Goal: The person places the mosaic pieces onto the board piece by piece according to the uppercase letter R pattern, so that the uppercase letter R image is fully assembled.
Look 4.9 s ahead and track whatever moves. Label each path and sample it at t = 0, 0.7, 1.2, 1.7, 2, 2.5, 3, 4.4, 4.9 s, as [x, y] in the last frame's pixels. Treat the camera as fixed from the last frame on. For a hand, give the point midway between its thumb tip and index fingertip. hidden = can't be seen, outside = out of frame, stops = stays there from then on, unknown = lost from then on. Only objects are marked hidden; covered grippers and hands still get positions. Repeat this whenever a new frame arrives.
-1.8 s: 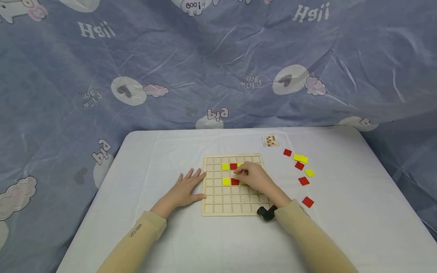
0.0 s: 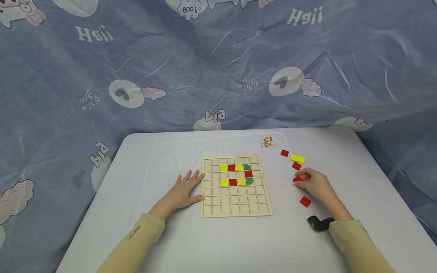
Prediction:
red square tile: [298, 179] [256, 167] [229, 170] [224, 174] stops
red square tile: [305, 201] [305, 201] [305, 201] [305, 201] [305, 201] [305, 201] [305, 201] [303, 201] [270, 189]
right hand: [300, 180] [260, 169] [234, 170] [228, 173] [228, 174] [233, 172] [270, 169] [307, 203] [276, 191]

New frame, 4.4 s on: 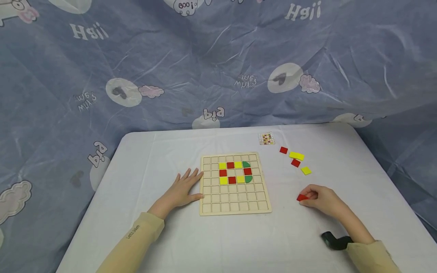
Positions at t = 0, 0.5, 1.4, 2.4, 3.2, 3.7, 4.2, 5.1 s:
red square tile: [302, 198] [269, 187] [225, 187] stops
yellow square tile: [306, 171] [306, 171] [306, 171] [306, 171] [306, 171] [304, 168] [273, 173] [225, 195]
right hand: [306, 200] [275, 188] [230, 187] [251, 172] [310, 166] [309, 170] [279, 174] [230, 195]

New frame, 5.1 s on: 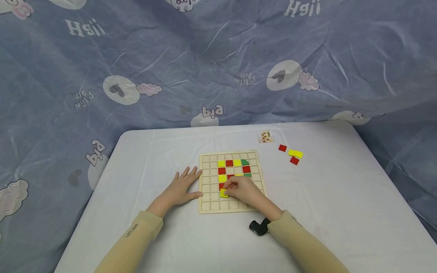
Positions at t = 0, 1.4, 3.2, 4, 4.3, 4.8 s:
red square tile: [294, 161] hidden [252, 180] [224, 203] stops
right hand: [229, 193] [285, 159] [258, 180] [230, 202] stops

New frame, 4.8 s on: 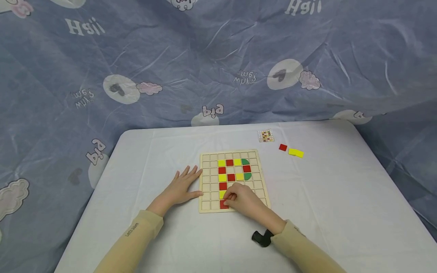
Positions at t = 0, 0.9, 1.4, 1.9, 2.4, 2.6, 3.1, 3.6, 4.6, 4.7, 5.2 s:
yellow square tile: [293, 152] [293, 152] [293, 152] [289, 153] [257, 168] [243, 177] [232, 185] stops
right hand: [230, 202] [297, 152] [297, 153] [295, 153] [262, 167] [249, 175] [237, 183] [237, 185] [287, 146] [287, 148] [286, 153]

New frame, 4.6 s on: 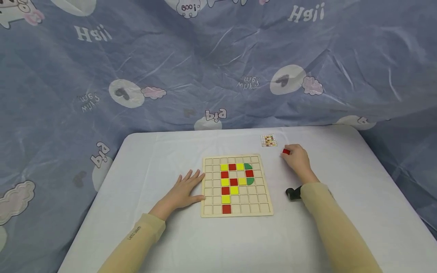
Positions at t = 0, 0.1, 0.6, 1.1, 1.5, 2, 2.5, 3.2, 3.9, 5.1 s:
red square tile: [286, 152] [286, 152] [284, 156] [271, 164] [251, 185] [244, 198] stops
yellow square tile: [302, 159] [302, 159] [302, 159] [302, 159] [302, 159] [302, 159] [302, 159] [302, 159] [302, 158] [272, 173]
right hand: [290, 150] [290, 152] [289, 158] [276, 167] [256, 186] [248, 199] [248, 198] [274, 173] [308, 158] [278, 174]

